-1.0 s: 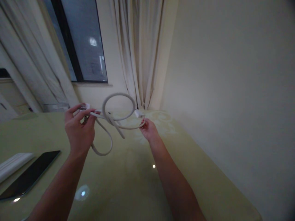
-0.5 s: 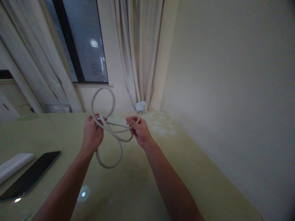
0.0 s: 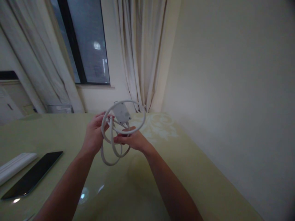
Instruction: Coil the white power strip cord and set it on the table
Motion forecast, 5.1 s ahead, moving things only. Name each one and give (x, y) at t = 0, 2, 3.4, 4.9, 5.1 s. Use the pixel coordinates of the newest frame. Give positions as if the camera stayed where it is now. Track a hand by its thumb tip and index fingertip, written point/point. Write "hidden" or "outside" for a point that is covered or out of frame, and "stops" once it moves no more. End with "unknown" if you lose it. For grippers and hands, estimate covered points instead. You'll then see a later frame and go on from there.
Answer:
white power strip with cord: (120, 123) (108, 133) (114, 134) (173, 105) (180, 104)
left hand: (112, 119)/(113, 118) (115, 122)/(114, 121) (118, 126)/(118, 124) (105, 125)/(108, 122) unknown
right hand: (111, 140)/(119, 143) (94, 159)/(105, 126) (108, 140)/(121, 133) (166, 107)/(183, 105) (169, 106)/(187, 102)

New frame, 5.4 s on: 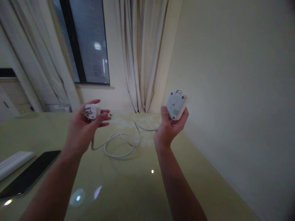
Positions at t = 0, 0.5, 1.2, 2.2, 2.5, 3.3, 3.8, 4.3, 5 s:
white power strip with cord: (176, 106) (171, 104) (170, 105) (168, 106) (168, 106) (131, 118) (153, 110) (162, 109) (166, 108)
left hand: (109, 113)/(101, 102) (119, 141)/(116, 138) (114, 149)/(114, 142) (112, 131)/(109, 129) (113, 125)/(118, 126) unknown
right hand: (165, 106)/(180, 101) (161, 106)/(174, 98) (159, 107)/(171, 101) (157, 108)/(168, 102) (157, 108)/(164, 104) (126, 119)/(121, 122) (150, 108)/(143, 107) (159, 106)/(153, 107) (164, 104)/(157, 104)

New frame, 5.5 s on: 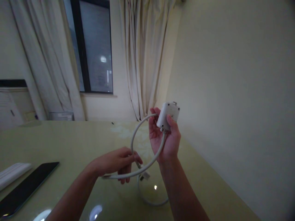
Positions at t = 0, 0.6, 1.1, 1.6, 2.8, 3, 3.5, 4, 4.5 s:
white power strip with cord: (168, 116) (158, 116) (173, 116) (156, 119) (168, 123) (170, 124) (134, 156) (156, 147) (146, 124)
left hand: (141, 155)/(140, 165) (106, 128)/(99, 123) (114, 126)/(114, 129) (133, 132)/(133, 132) unknown
right hand: (167, 114)/(158, 110) (151, 118)/(152, 122) (161, 115)/(163, 115) (146, 119)/(147, 124) unknown

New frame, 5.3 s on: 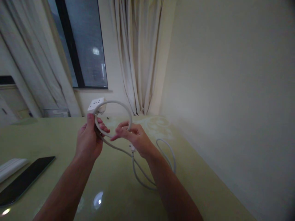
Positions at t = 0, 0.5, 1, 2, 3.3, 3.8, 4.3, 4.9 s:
white power strip with cord: (105, 113) (101, 108) (93, 108) (91, 107) (84, 100) (122, 113) (115, 121) (82, 119)
left hand: (93, 113)/(101, 119) (96, 113)/(101, 110) (83, 111)/(91, 110) (83, 112)/(89, 110) (69, 109)/(82, 107) (114, 123)/(115, 132) (132, 125)/(130, 144) (95, 112)/(96, 123)
right hand: (116, 129)/(112, 139) (117, 134)/(118, 130) (120, 167)/(118, 153) (121, 157)/(123, 148) (117, 144)/(123, 148) (128, 123)/(127, 127) unknown

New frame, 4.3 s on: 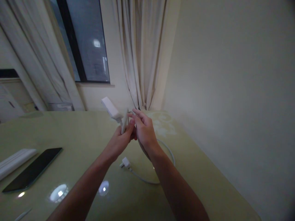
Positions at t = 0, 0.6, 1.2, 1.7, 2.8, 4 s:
white power strip with cord: (119, 115) (86, 113) (88, 111) (124, 118) (77, 110) (135, 130)
left hand: (136, 119)/(134, 138) (99, 105)/(101, 116) (72, 101)/(64, 118) (134, 124)/(127, 136) (64, 108)/(65, 111) (139, 130)/(138, 138)

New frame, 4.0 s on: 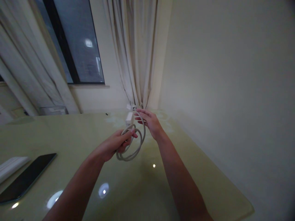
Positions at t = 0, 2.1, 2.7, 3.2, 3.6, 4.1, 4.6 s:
white power strip with cord: (131, 130) (156, 130) stops
left hand: (136, 130)/(135, 138) (129, 137)/(130, 143) (125, 142)/(128, 145) (126, 153)/(127, 154) stops
right hand: (139, 116)/(135, 111) (156, 118)/(157, 114) (120, 157)/(121, 145) (121, 155)/(126, 153) (122, 153)/(126, 153) (126, 152)/(127, 153) (127, 152)/(127, 153)

